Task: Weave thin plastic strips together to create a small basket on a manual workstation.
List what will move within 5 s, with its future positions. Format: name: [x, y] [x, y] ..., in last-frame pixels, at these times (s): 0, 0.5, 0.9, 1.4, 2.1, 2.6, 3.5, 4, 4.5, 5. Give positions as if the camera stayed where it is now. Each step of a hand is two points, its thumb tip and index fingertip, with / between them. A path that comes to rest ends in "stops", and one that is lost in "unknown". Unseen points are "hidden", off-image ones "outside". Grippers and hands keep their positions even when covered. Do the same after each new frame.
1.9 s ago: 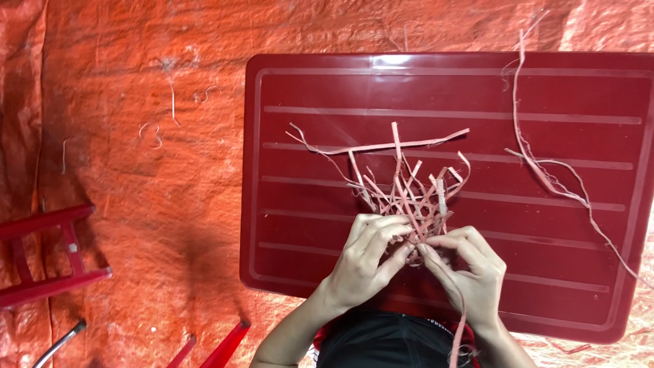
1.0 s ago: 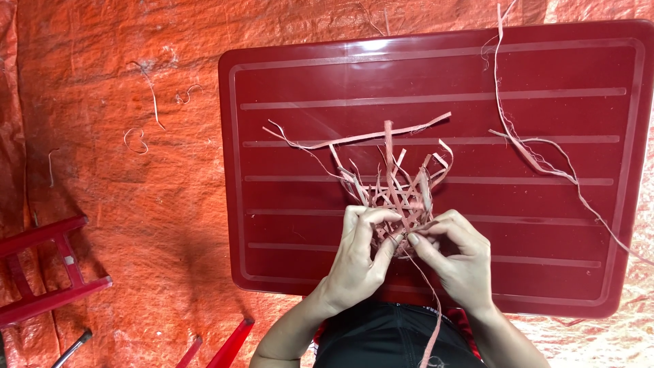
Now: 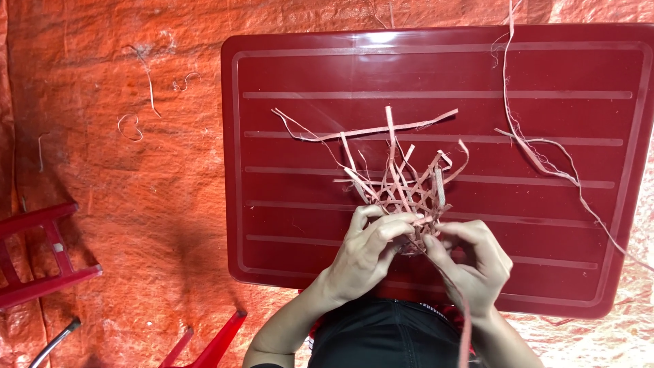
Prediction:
left hand: [399, 237]/[409, 229] [405, 236]/[409, 229] [410, 235]/[414, 226] [411, 234]/[417, 222] [394, 228]/[394, 226] [398, 233]/[401, 229] [393, 230]/[388, 218] [393, 233]/[392, 232] [384, 230]/[392, 229] [421, 262]/[412, 239]
right hand: [427, 233]/[442, 226] [437, 238]/[440, 236] [432, 267]/[429, 268] [449, 235]/[457, 230] [451, 228]/[455, 228] [456, 229]/[457, 230] [456, 232]/[451, 231] [445, 235]/[446, 235] [449, 232]/[447, 229] [446, 225]/[446, 222]

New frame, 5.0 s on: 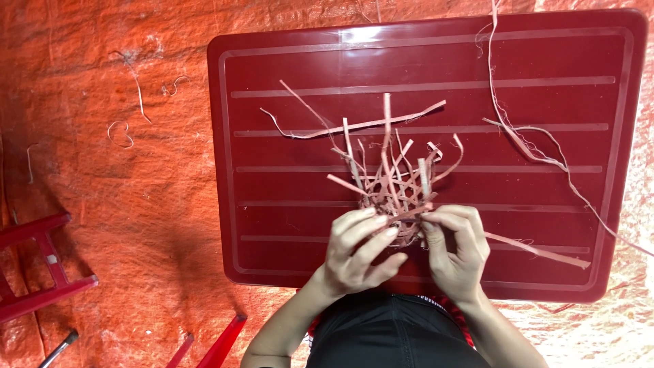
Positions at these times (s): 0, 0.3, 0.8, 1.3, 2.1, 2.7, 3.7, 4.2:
left hand: [404, 254]/[393, 232] [419, 236]/[401, 203] [409, 233]/[389, 199] [406, 237]/[391, 200] [411, 243]/[398, 196] [414, 246]/[400, 201] stops
right hand: [428, 216]/[428, 213] [421, 229]/[425, 227] [431, 208]/[425, 202] [417, 198]/[413, 197] [409, 208]/[413, 206] [408, 207]/[416, 210] [413, 205]/[420, 198] [417, 202]/[420, 202]

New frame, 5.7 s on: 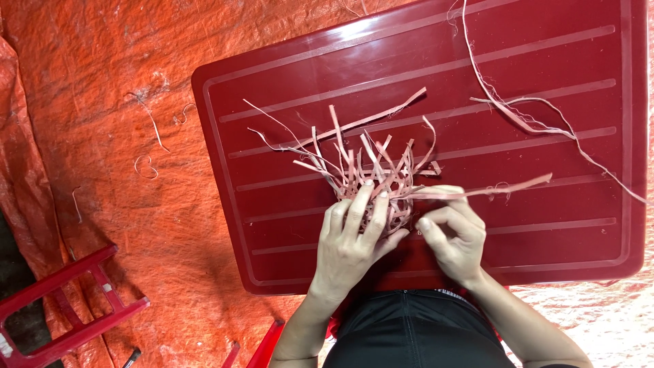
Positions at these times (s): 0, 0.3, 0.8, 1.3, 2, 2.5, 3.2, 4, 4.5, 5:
small pink woven strip basket: [376, 194] [377, 194] [373, 193] [394, 197] [392, 199] [390, 200] [385, 206] [382, 208] [378, 211] [375, 207]
left hand: [405, 227]/[386, 193] [400, 230]/[378, 195] [397, 230]/[378, 201] [400, 236]/[386, 210] [403, 237]/[391, 207] [405, 239]/[391, 207] [354, 226]/[349, 213] [375, 227]/[370, 213] [367, 224]/[361, 221] [365, 235]/[359, 223]
right hand: [419, 215]/[417, 222] [415, 196]/[412, 188] [400, 188]/[397, 184] [408, 200]/[409, 207] [409, 202]/[408, 205] [409, 213]/[408, 206] [411, 210]/[410, 212] [409, 215]/[408, 214] [402, 220]/[400, 219] [405, 219]/[402, 216]

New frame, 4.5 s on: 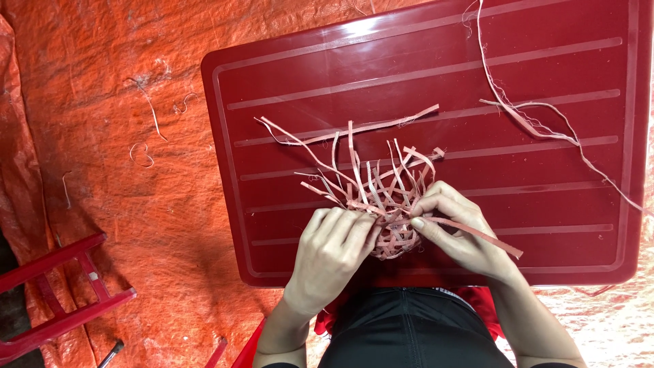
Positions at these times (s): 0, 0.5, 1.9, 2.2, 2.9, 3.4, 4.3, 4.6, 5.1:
left hand: [379, 223]/[373, 219] [376, 233]/[371, 221] [373, 231]/[375, 222] [376, 240]/[383, 225] [373, 224]/[351, 202] [384, 232]/[376, 223] [383, 234]/[380, 226] stops
right hand: [413, 221]/[410, 220] [415, 220]/[412, 217] [411, 227]/[409, 227] [415, 228]/[411, 227] [414, 222]/[412, 222] [412, 224]/[412, 221] [403, 233]/[397, 204] [394, 231]/[387, 208] [406, 227]/[400, 230]

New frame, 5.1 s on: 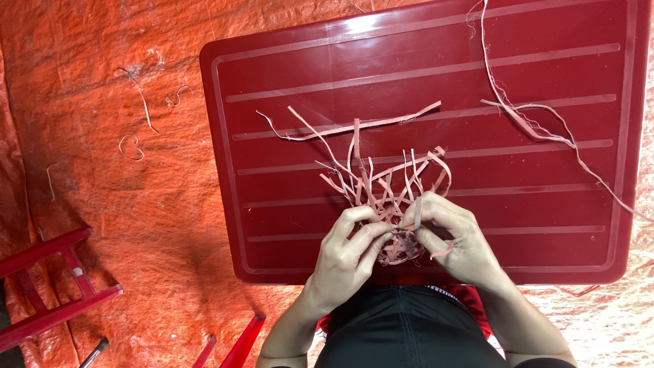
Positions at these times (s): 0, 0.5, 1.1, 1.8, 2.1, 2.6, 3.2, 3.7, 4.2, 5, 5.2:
left hand: [388, 233]/[389, 224] [386, 227]/[389, 224] [395, 223]/[391, 218] [382, 218]/[379, 211] [384, 217]/[376, 203] [387, 229]/[380, 225] [376, 222]/[390, 216] [376, 226]/[392, 225] stops
right hand: [411, 225]/[405, 228] [420, 231]/[405, 239] [408, 221]/[408, 200] [420, 215]/[421, 204] [410, 216]/[407, 202] [407, 215]/[406, 210] [410, 215]/[405, 211] [402, 216]/[414, 200] [415, 208]/[415, 188] [428, 224]/[418, 222] [434, 227]/[442, 213]

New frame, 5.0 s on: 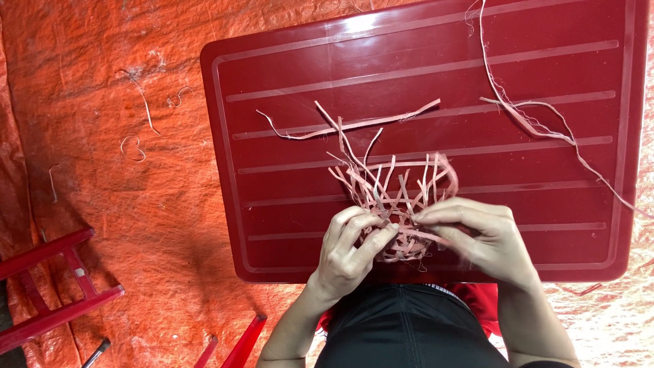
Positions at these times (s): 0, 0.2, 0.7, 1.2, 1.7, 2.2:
left hand: [383, 227]/[394, 227] [381, 226]/[395, 224] [381, 223]/[393, 222] [399, 232]/[391, 228] stops
right hand: [429, 225]/[419, 223] [434, 228]/[443, 214] [424, 242]/[432, 243] [414, 214]/[421, 207] [413, 209]/[418, 185] [421, 207]/[397, 192]

